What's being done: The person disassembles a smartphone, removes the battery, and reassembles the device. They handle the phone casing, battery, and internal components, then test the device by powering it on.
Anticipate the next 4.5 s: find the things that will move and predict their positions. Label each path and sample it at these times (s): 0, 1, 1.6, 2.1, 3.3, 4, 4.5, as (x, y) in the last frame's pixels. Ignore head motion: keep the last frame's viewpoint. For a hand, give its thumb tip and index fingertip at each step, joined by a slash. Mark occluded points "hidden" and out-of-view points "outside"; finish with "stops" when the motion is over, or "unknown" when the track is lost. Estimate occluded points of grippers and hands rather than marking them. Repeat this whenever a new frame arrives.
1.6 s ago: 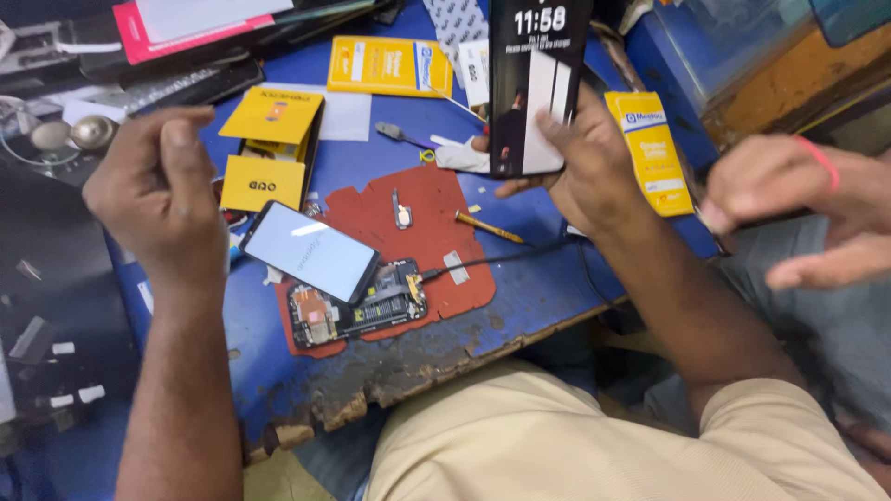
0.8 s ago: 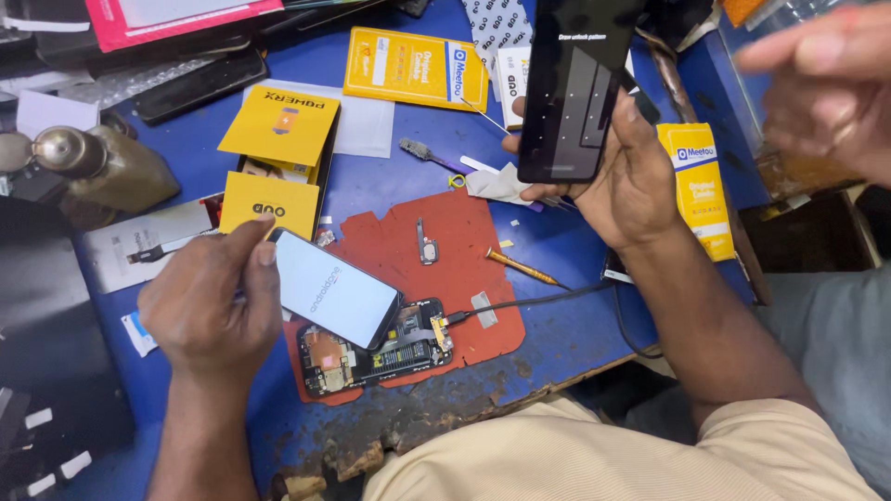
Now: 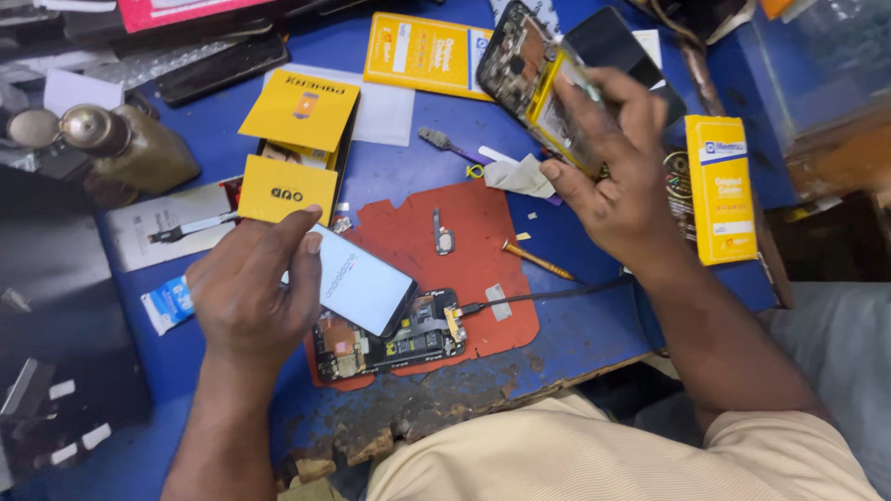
black smartphone with open back and yellow-edged battery: (546, 92) (532, 123) (580, 116) (594, 120) (622, 82) (617, 94) (565, 127)
left hand: (308, 231)/(312, 211) (323, 235)/(326, 213) (331, 232)/(332, 215) (332, 239)/(334, 219) (327, 239)/(333, 221) (332, 240)/(336, 222) (333, 245)/(338, 225)
right hand: (538, 170)/(567, 95) (525, 190)/(564, 114) (651, 134)/(589, 90) (666, 123)/(579, 95) (696, 69)/(586, 62) (668, 112)/(584, 85) (620, 159)/(592, 125)

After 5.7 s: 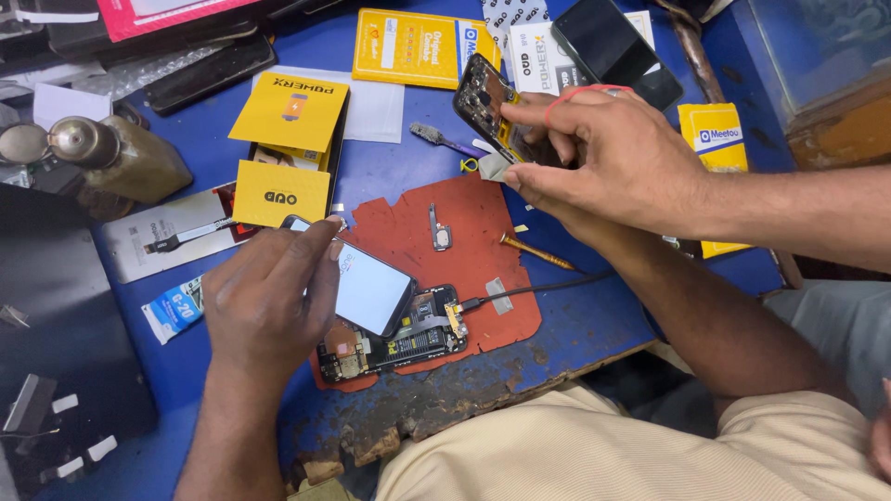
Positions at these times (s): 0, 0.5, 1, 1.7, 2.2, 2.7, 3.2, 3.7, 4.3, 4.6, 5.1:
black smartphone with open back and yellow-edged battery: (512, 122) (460, 237) (446, 299) (468, 306) (466, 309) (471, 306) (476, 307) stops
left hand: (331, 243)/(332, 222) (423, 292)/(442, 238) (377, 304)/(483, 284) (420, 317)/(484, 306) (430, 327)/(479, 295) (451, 330)/(483, 280) (434, 323)/(479, 327) (430, 328)/(488, 302) (434, 325)/(485, 319) (433, 323)/(486, 302) (449, 320)/(489, 290)
right hand: (524, 183)/(507, 111) (460, 308)/(486, 235) (482, 268)/(474, 258) (479, 305)/(485, 288) (471, 299)/(462, 288) (476, 298)/(484, 282) (487, 321)/(471, 309) (482, 328)/(465, 317) (478, 331)/(467, 318) (483, 335)/(468, 313) (482, 325)/(467, 304)

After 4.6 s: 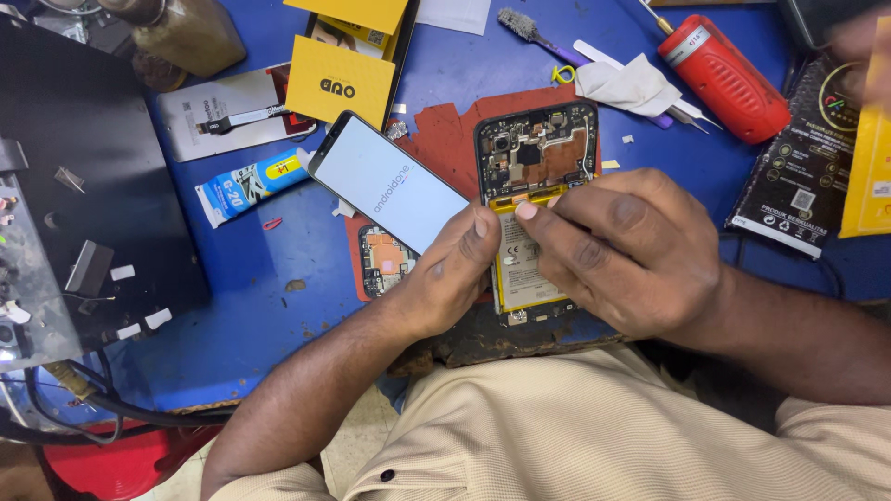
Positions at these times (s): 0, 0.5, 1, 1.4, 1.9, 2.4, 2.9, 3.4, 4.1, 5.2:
black smartphone with open back and yellow-edged battery: (536, 207) (541, 205) (536, 208) (535, 208) (537, 207) (536, 211) (536, 214) (526, 212) (522, 212) (486, 173)
left hand: (484, 212)/(541, 201) (503, 212)/(548, 188) (511, 223)/(546, 191) (512, 226)/(546, 191) (514, 229)/(549, 197) (522, 237)/(549, 194) (522, 237)/(550, 199) (520, 237)/(542, 190) (519, 241)/(543, 192) (499, 208)/(513, 152)
right hand: (540, 235)/(533, 205) (543, 222)/(535, 194) (536, 225)/(534, 199) (538, 223)/(534, 201) (546, 219)/(540, 198) (548, 213)/(528, 184) (547, 213)/(527, 180) (541, 212)/(520, 181) (544, 219)/(525, 199) (519, 229)/(524, 149)

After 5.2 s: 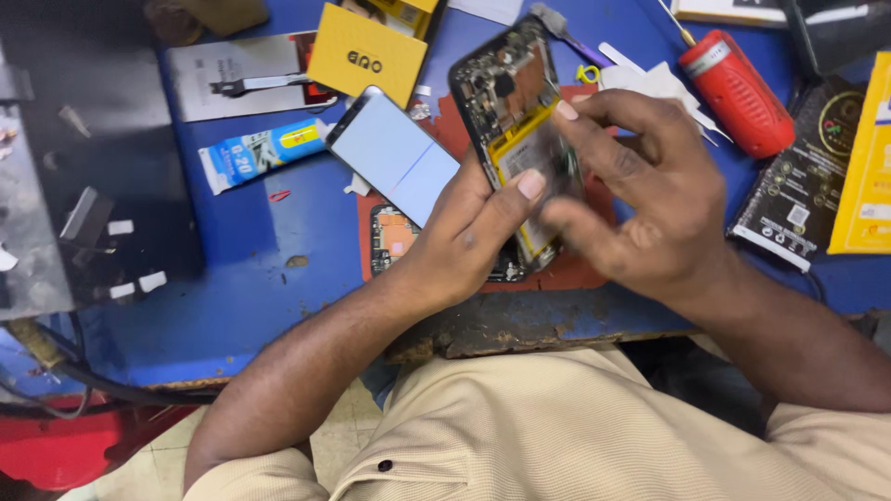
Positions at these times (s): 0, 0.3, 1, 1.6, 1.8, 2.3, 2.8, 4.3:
black smartphone with open back and yellow-edged battery: (519, 145) (508, 142) (519, 196) (530, 204) stops
left hand: (529, 180)/(542, 130) (511, 184)/(459, 71) (534, 211)/(477, 140) (552, 224)/(507, 167) (553, 225)/(509, 169) (545, 230)/(505, 172) stops
right hand: (545, 204)/(566, 118) (538, 242)/(539, 148) (594, 226)/(584, 210) (594, 242)/(600, 231) (593, 242)/(603, 234) (588, 245)/(598, 237) (588, 251)/(596, 240) (585, 244)/(600, 233)

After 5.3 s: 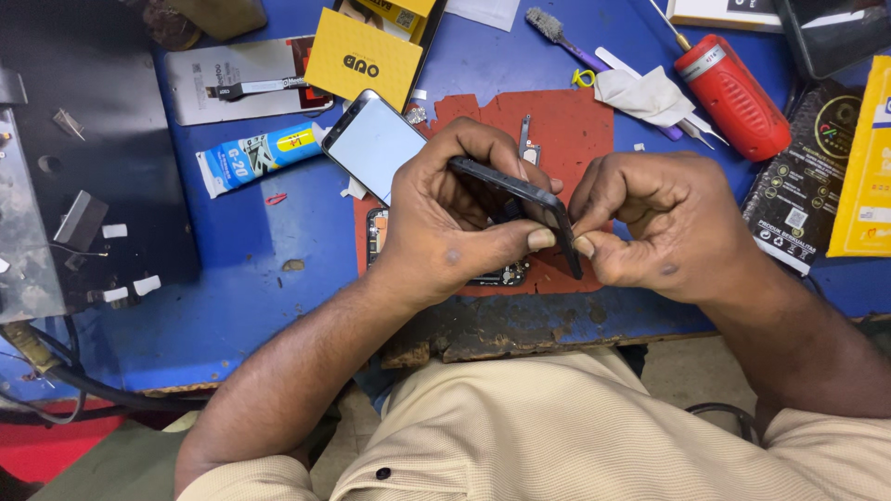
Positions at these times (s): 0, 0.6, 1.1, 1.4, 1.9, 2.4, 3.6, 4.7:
black smartphone with open back and yellow-edged battery: (523, 206) (522, 206) (523, 204) (522, 204) (526, 204) (525, 203) (526, 202) (483, 132)
left hand: (538, 232)/(509, 178) (538, 232)/(509, 182) (538, 232)/(508, 178) (538, 232)/(508, 178) (543, 233)/(513, 179) (542, 234)/(512, 178) (543, 232)/(513, 178) (424, 115)/(425, 65)
right hand: (583, 247)/(594, 237) (580, 247)/(594, 236) (580, 246)/(595, 235) (580, 246)/(595, 235) (582, 246)/(597, 237) (584, 247)/(596, 236) (585, 246)/(600, 235) (553, 195)/(552, 170)

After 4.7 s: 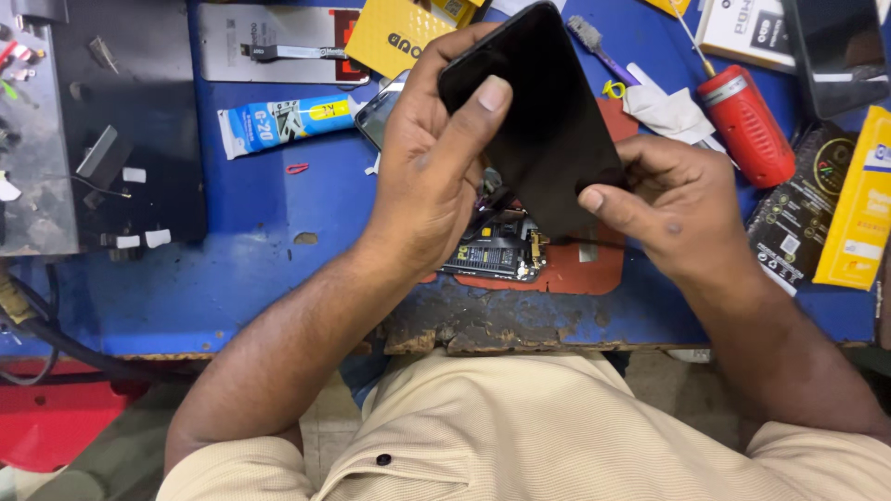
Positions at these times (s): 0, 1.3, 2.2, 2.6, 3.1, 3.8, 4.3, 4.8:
black smartphone with open back and yellow-edged battery: (536, 122) (561, 122) (586, 148) (585, 153) (599, 163) (601, 160) (597, 156) (639, 117)
left hand: (496, 92)/(495, 47) (544, 188)/(485, 5) (573, 223)/(550, 49) (584, 218)/(546, 43) (527, 113)/(539, 48) (524, 108)/(545, 54) (518, 105)/(542, 62) (482, 85)/(507, 44)
right hand: (588, 195)/(588, 172) (625, 173)/(628, 140) (569, 215)/(583, 161) (575, 224)/(593, 153) (645, 208)/(631, 136) (660, 203)/(638, 135) (655, 195)/(634, 125) (716, 130)/(622, 86)

